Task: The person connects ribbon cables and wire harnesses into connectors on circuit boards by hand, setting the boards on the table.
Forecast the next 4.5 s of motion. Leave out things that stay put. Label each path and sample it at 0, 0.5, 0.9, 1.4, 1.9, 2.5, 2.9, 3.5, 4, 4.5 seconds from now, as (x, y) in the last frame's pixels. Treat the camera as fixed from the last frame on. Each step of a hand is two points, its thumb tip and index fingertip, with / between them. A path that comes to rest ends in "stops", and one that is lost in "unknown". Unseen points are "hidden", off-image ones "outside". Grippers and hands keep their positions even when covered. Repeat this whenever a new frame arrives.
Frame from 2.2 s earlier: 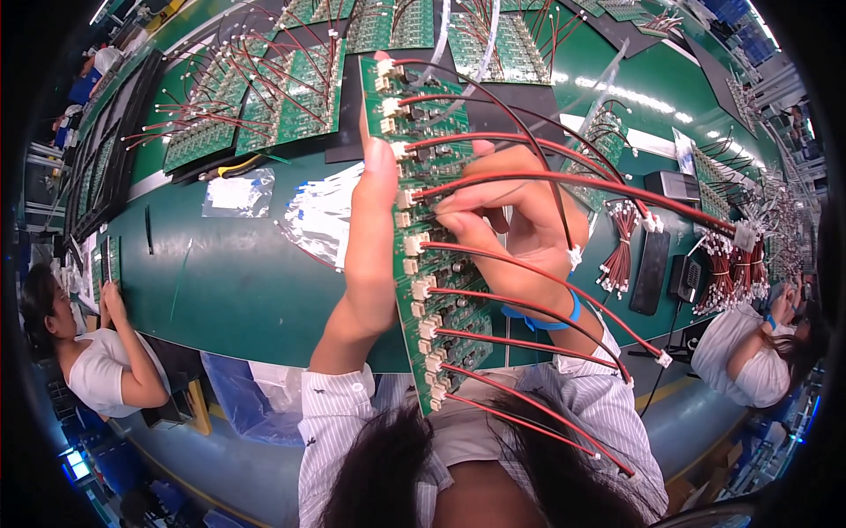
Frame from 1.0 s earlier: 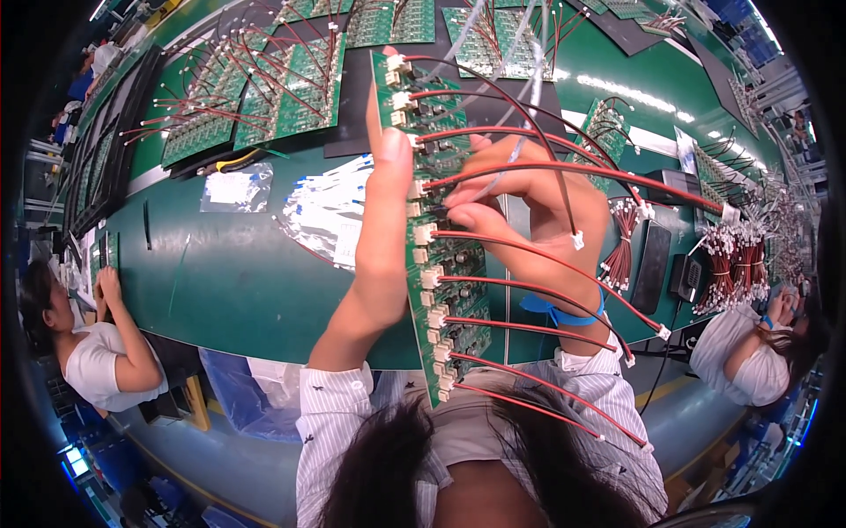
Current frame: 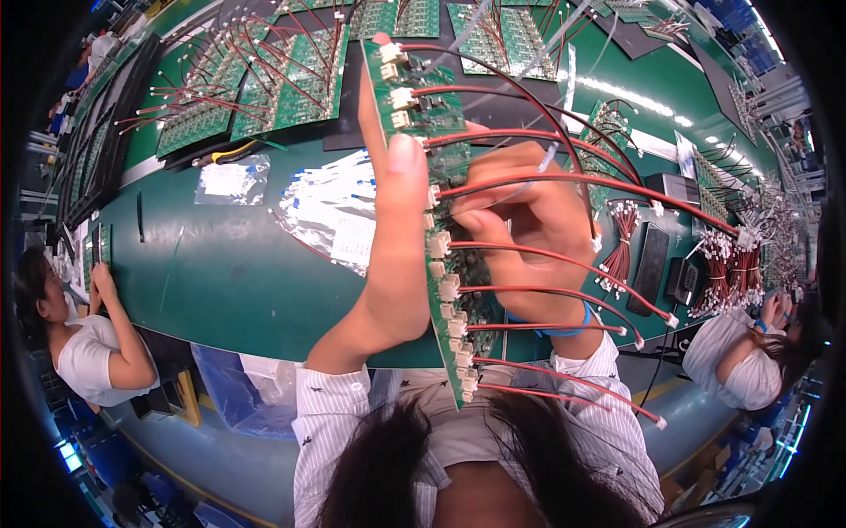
green circuit board panel with red wires: (436, 211) (433, 204) (424, 185) (240, 184) (251, 201) (265, 194) (295, 184) (428, 209) (418, 208) (416, 210)
white ribbon cable with blue tips: (555, 139) (539, 129) (540, 131) hidden hidden hidden hidden hidden (542, 85) (466, 96)
white ribbon cable with blue tips: hidden hidden hidden hidden hidden hidden (386, 157) (497, 145) (505, 134) (547, 150)
left hand: (402, 127)/(396, 70) (403, 134)/(376, 73) (344, 104)/(368, 66) (175, 133)/(259, 84) (168, 141)/(240, 73) (193, 118)/(275, 66) (209, 104)/(303, 65) (364, 108)/(444, 98) (344, 115)/(438, 104) (345, 107)/(436, 105)
right hand: (459, 213)/(474, 197) (457, 212)/(467, 197) (450, 182)/(452, 144) (405, 210)/(415, 198) (409, 197)/(412, 191) (413, 188)/(408, 186) (418, 212)/(416, 211) (488, 165)/(493, 142) (445, 220)/(452, 206) (439, 214)/(452, 199)

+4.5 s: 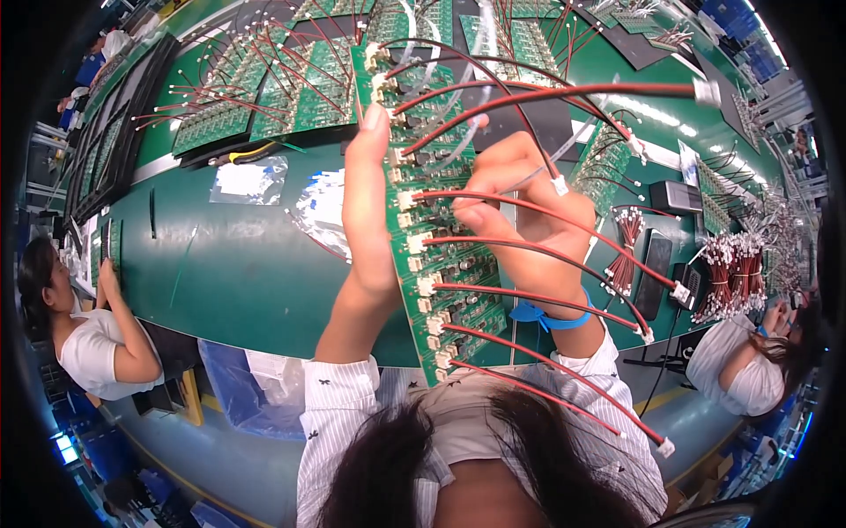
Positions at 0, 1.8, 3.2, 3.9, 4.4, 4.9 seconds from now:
green circuit board panel with red wires: (434, 211) (429, 208) (430, 208) (410, 206) (407, 200) (418, 194)
white ribbon cable with blue tips: (481, 106) hidden (511, 121) hidden hidden hidden
white ribbon cable with blue tips: (555, 156) (526, 147) (543, 166) (501, 143) (497, 140) (480, 125)
left hand: (368, 112)/(452, 113) (377, 118)/(406, 77) (367, 117)/(411, 90) (337, 133)/(416, 106) (335, 166)/(411, 103) (351, 104)/(385, 75)
right hand: (455, 215)/(467, 201) (463, 237)/(468, 216) (451, 228)/(460, 208) (445, 228)/(442, 216) (438, 232)/(434, 218) (449, 209)/(448, 182)

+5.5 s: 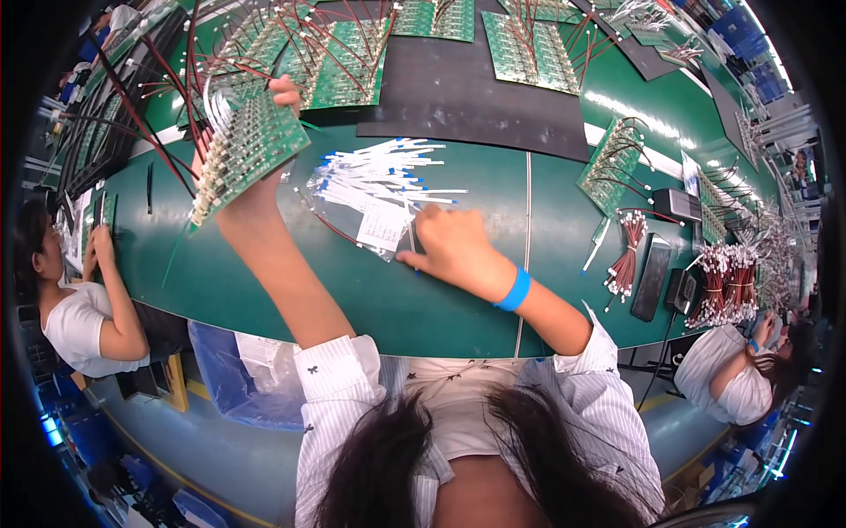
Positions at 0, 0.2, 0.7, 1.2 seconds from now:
green circuit board panel with red wires: (249, 145) (265, 145) (307, 154) (348, 163)
white ribbon cable with blue tips: (411, 235) (411, 235) (446, 194) (495, 139)
left hand: (206, 113)/(259, 73) (204, 116)/(265, 71) (230, 102)/(305, 49) (286, 64)/(388, 47)
right hand: (415, 248)/(433, 236) (419, 258)/(433, 244) (421, 232)/(433, 222) (501, 141)/(492, 142)

